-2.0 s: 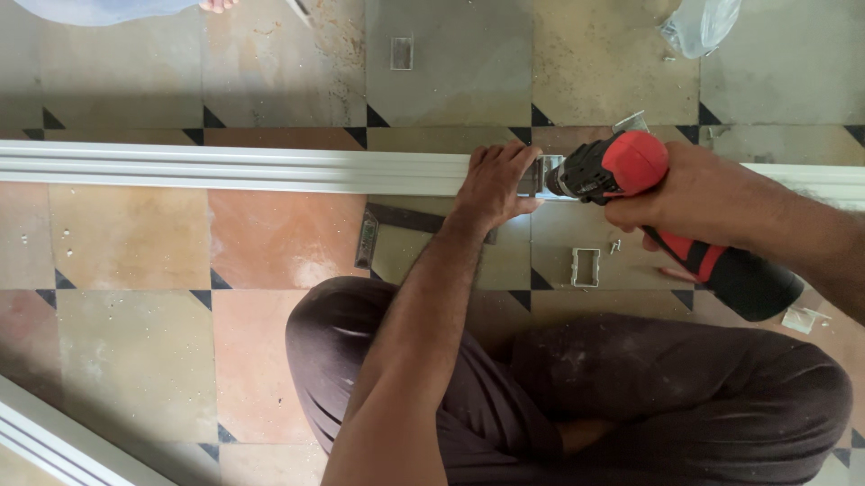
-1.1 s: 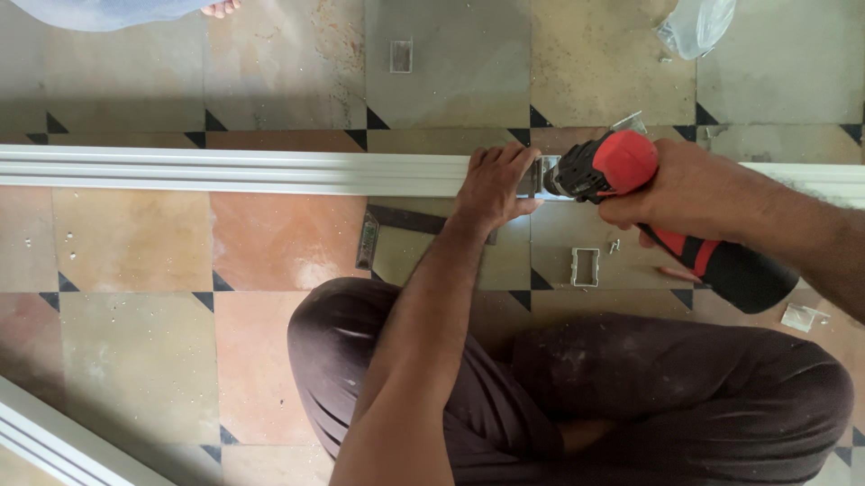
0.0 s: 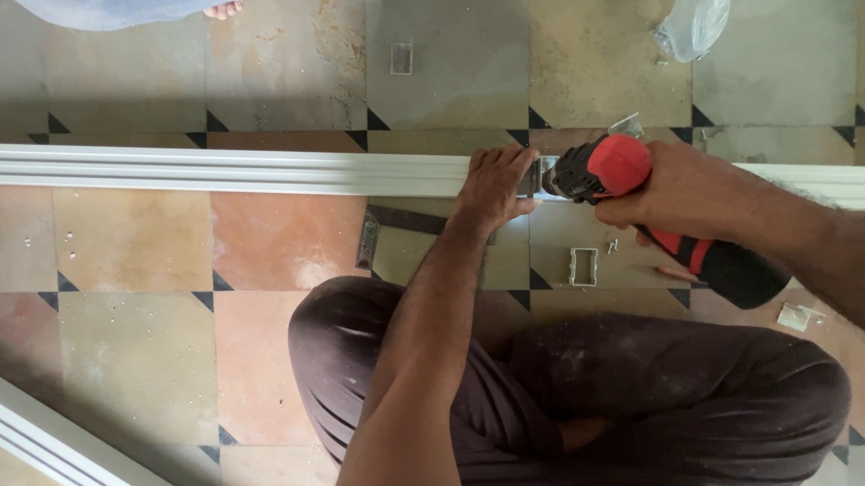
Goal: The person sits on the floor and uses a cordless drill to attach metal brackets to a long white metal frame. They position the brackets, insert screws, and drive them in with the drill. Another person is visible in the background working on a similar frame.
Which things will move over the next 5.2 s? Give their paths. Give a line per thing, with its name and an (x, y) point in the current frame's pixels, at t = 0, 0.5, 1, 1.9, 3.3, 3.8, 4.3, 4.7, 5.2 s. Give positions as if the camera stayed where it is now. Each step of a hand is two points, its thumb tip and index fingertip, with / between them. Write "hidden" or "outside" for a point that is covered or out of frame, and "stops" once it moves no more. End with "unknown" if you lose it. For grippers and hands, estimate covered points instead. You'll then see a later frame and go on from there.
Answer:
right hand: (599, 217)/(625, 210) (597, 217)/(623, 211) (598, 220)/(625, 212) (601, 220)/(625, 209) (598, 224)/(616, 208) (622, 225)/(632, 204) (610, 218)/(625, 198) (610, 211)/(627, 197) (601, 215)/(623, 199)

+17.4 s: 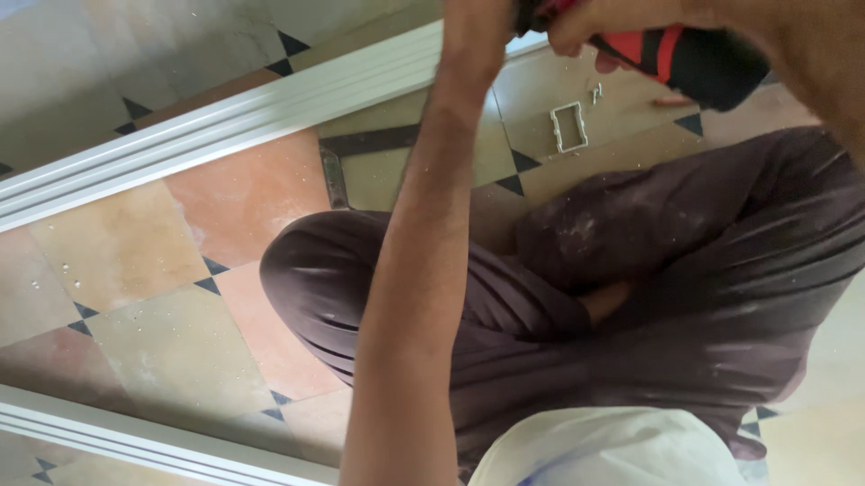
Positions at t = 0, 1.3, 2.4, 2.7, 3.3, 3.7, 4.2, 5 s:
red and black cordless drill: (649, 38) (587, 57) (723, 106) (707, 125) (754, 99) (756, 95) (747, 102) (609, 100)
left hand: outside (479, 91)/(460, 22) (485, 95)/outside (464, 52)/(464, 35) (453, 51)/(451, 39) (459, 36)/(449, 37) (467, 18)/(465, 12) (471, 93)/(445, 28)
right hand: (574, 66)/(586, 56) (549, 104)/(559, 89) (685, 145)/(670, 107) (708, 142)/(676, 112) (748, 119)/(711, 76) (750, 111)/(709, 67) (740, 115)/(701, 77) (578, 130)/(568, 112)

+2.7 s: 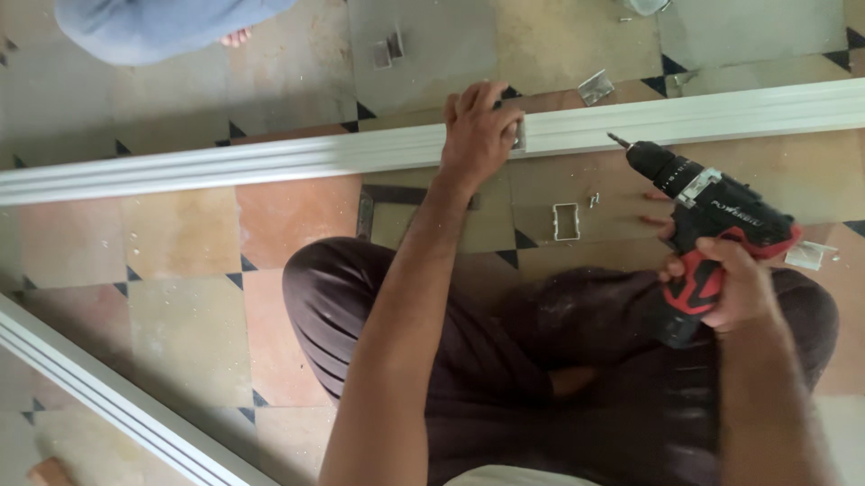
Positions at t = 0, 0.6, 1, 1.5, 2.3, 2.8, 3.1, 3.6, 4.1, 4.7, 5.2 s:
red and black cordless drill: (707, 232) (730, 218) (727, 215) (721, 220) (629, 193) (614, 185) (609, 174) (608, 167) (603, 144) (615, 146) (674, 197)
left hand: (515, 133)/(518, 121) (506, 131)/(508, 122) (514, 121)/(506, 120) (524, 109)/(523, 104) (514, 166)/(505, 113) (515, 165)/(508, 113) (517, 168)/(511, 112) (521, 166)/(516, 110) (520, 165)/(516, 110) (512, 162)/(508, 106) (511, 159)/(500, 89)
right hand: (706, 246)/(683, 217) (739, 232)/(713, 193) (740, 225)/(711, 185) (732, 228)/(704, 192) (595, 209)/(590, 194) (576, 201)/(574, 184) (561, 193)/(573, 186) (555, 192)/(571, 183) (553, 175)/(568, 170) (568, 175)/(575, 172) (639, 205)/(635, 179)

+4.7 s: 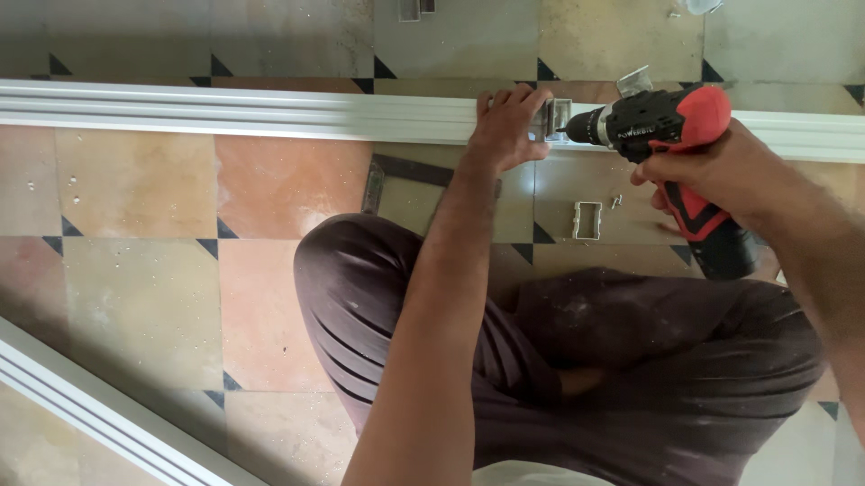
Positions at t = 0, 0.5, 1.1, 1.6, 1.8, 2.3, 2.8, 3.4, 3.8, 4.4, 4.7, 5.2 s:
red and black cordless drill: (676, 153) (719, 210) (744, 211) (748, 208) (747, 211) (742, 209) (584, 268) (564, 271) stops
orange-handled pliers: (670, 227) (670, 227) (670, 227) (670, 227) (670, 227) (670, 227) (670, 227) (670, 227) (687, 191) (575, 108) (563, 108) (551, 112)
left hand: (542, 155)/(545, 96) (545, 152)/(546, 76) (526, 113)/(525, 100) (532, 108)/(524, 105) (528, 110)/(522, 107) (538, 108)/(531, 101) (478, 109)/(488, 81) (514, 154)/(514, 88) stops
right hand: (641, 179)/(640, 176) (697, 214)/(689, 188) (760, 221)/(732, 201) (761, 216)/(731, 184) (763, 218)/(731, 190) (752, 218)/(727, 191) (574, 251)/(566, 251) (604, 242)/(618, 228) (678, 204)/(678, 177) (578, 115)/(620, 31) (560, 116)/(601, 36) (541, 88)/(557, 66)

